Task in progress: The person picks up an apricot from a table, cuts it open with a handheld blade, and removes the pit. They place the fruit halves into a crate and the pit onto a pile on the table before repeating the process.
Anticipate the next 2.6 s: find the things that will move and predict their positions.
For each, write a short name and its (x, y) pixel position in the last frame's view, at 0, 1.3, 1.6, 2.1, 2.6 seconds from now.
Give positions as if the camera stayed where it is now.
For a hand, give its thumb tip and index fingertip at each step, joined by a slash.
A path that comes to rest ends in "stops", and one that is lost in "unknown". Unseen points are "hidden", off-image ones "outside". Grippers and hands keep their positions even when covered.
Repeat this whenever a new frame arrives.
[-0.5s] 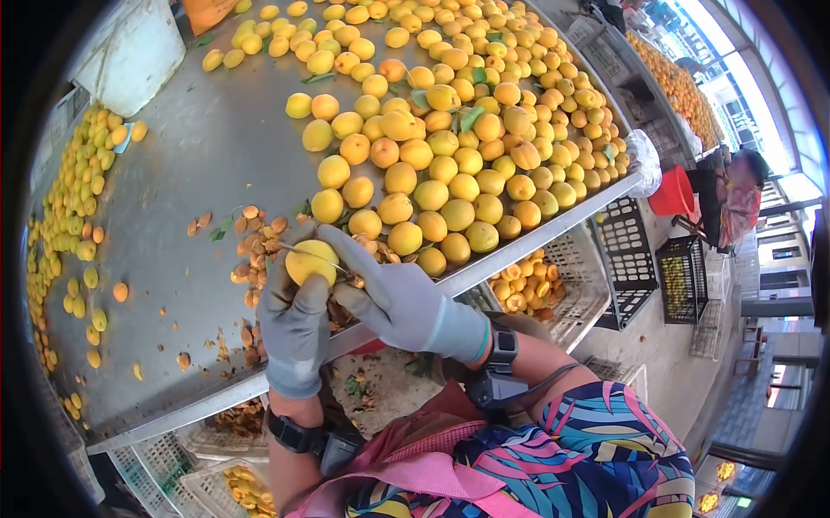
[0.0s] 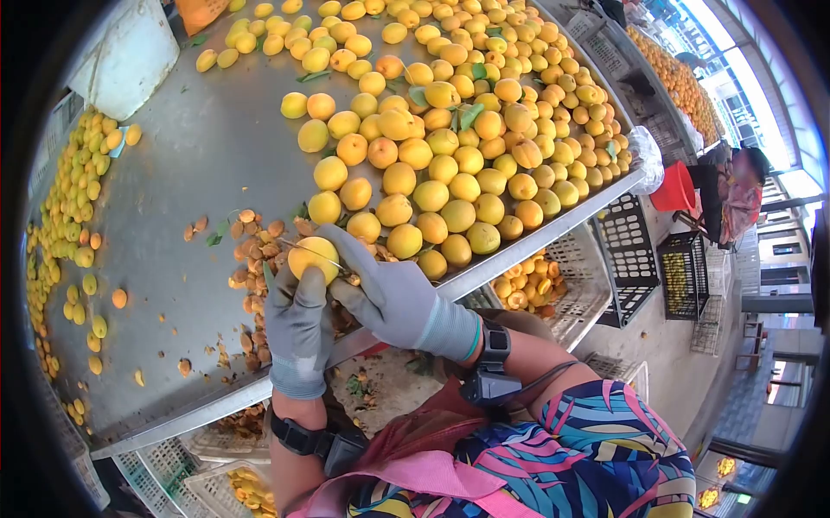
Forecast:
left hand: (322, 271)/(311, 241) (321, 259)/(304, 228) (320, 256)/(311, 229) (323, 252)/(306, 221) (329, 277)/(295, 246)
right hand: (336, 292)/(334, 215) (336, 292)/(328, 218) (336, 299)/(332, 233) (336, 291)/(331, 223) (339, 312)/(327, 230)

